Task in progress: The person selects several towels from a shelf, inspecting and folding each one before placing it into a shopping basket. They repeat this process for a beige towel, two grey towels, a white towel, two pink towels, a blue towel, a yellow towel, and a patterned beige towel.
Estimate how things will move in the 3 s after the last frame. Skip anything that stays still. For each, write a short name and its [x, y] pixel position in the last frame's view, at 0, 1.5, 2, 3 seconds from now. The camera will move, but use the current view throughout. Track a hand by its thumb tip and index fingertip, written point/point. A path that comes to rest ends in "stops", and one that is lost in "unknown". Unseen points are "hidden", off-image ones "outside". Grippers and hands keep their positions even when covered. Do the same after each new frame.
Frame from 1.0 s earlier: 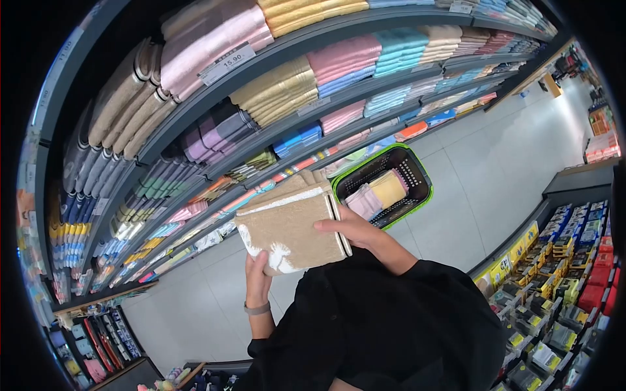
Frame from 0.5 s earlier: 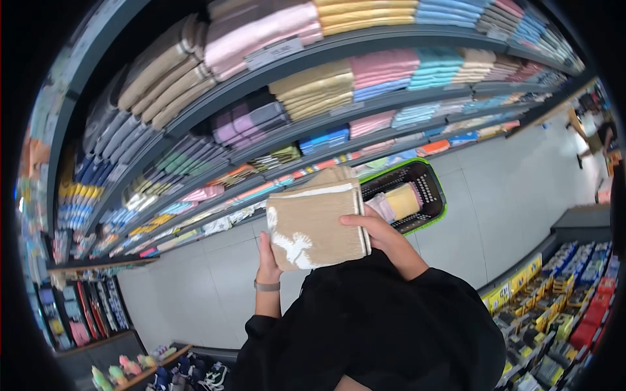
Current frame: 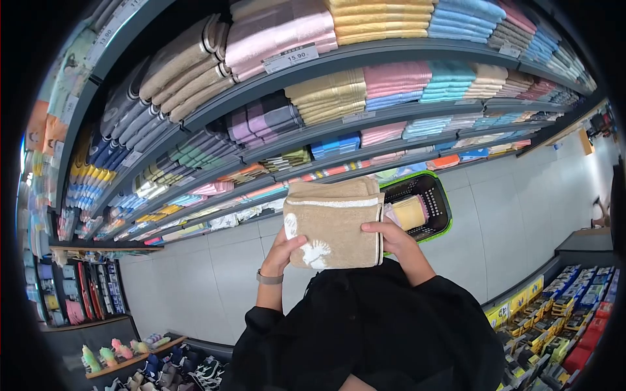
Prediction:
beige towel with white pattern: [334, 226] [339, 268] [354, 270] [440, 203]
left hand: [304, 238]/[302, 215] [312, 265]/[304, 250] [333, 267]/[329, 252] [379, 308]/[375, 309]
right hand: [362, 227]/[352, 211] [358, 259]/[350, 251] [374, 278]/[372, 261] [447, 203]/[443, 198]

